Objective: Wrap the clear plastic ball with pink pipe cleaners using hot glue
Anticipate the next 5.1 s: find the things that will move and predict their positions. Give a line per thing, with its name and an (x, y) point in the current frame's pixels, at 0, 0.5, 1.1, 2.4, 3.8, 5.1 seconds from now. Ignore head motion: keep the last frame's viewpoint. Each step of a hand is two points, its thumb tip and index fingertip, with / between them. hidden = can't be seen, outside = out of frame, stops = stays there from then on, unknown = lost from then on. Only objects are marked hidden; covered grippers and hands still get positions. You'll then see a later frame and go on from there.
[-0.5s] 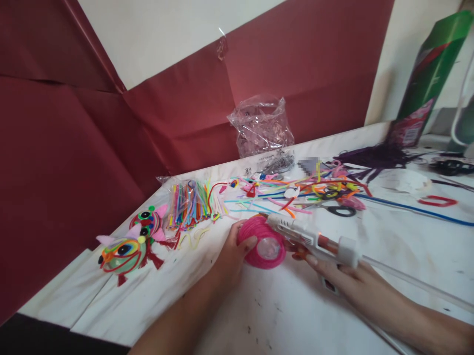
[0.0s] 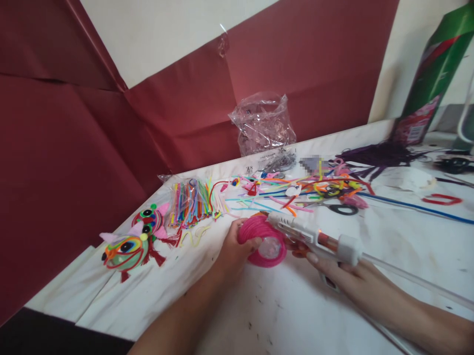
clear plastic ball wrapped in pink: (262, 241) (254, 236) (235, 224) (241, 236) (244, 243) (245, 243)
white hot glue gun: (315, 238) (345, 238) (370, 239) (345, 285) stops
pink pipe cleaner: hidden (297, 245) (297, 245) (274, 217) (280, 239) hidden
left hand: (261, 240)/(252, 222) (251, 234)/(244, 220) (230, 216)/(225, 213) (237, 230)/(230, 220) (244, 239)/(236, 222) (248, 241)/(233, 223)

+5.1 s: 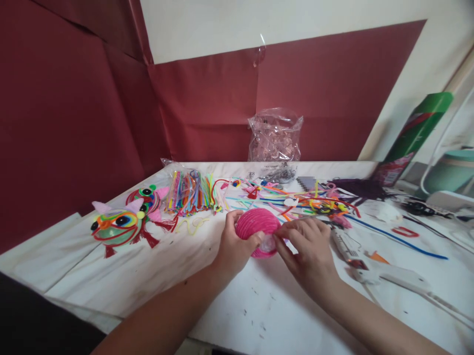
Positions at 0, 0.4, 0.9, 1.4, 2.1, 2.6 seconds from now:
clear plastic ball wrapped in pink: (258, 233) (258, 231) (251, 227) (253, 226) (252, 230) (245, 220)
pink pipe cleaner: hidden hidden (277, 211) (281, 215) (281, 222) (268, 203)
left hand: (261, 232)/(244, 214) (257, 229)/(243, 214) (245, 217)/(238, 212) (251, 219)/(241, 211) (254, 225)/(241, 212) (240, 213)/(231, 206)
right hand: (279, 233)/(276, 240) (278, 232)/(274, 234) (288, 230)/(279, 230) (272, 238)/(257, 224) (272, 247)/(261, 248) (332, 228)/(323, 227)

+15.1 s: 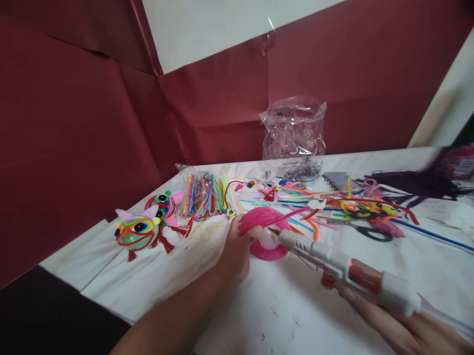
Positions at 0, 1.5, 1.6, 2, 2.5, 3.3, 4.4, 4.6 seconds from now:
clear plastic ball wrapped in pink: (265, 234) (255, 224) (253, 223) (254, 226) (256, 229) (267, 233) (273, 240) (272, 241)
pink pipe cleaner: (292, 214) (270, 197) (263, 197) (264, 197) (287, 212) hidden hidden hidden
left hand: (262, 227)/(251, 217) (248, 217)/(242, 211) (244, 215)/(240, 211) (245, 219)/(239, 212) (255, 227)/(241, 212) (270, 242)/(248, 210) (284, 252)/(255, 216) (281, 250)/(255, 218)

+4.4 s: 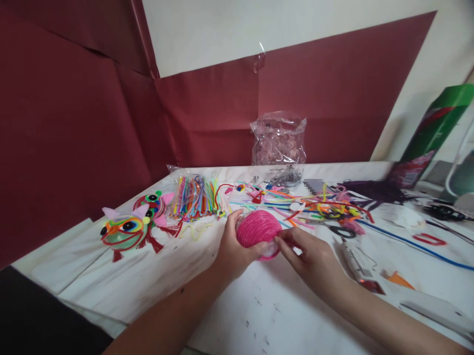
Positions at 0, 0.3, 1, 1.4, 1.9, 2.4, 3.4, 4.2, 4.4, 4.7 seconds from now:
left hand: (268, 245)/(243, 214) (265, 243)/(244, 216) (266, 244)/(244, 215) (260, 237)/(240, 215) (264, 240)/(243, 216) (263, 239)/(242, 216) (266, 239)/(246, 221) (260, 236)/(243, 219) stops

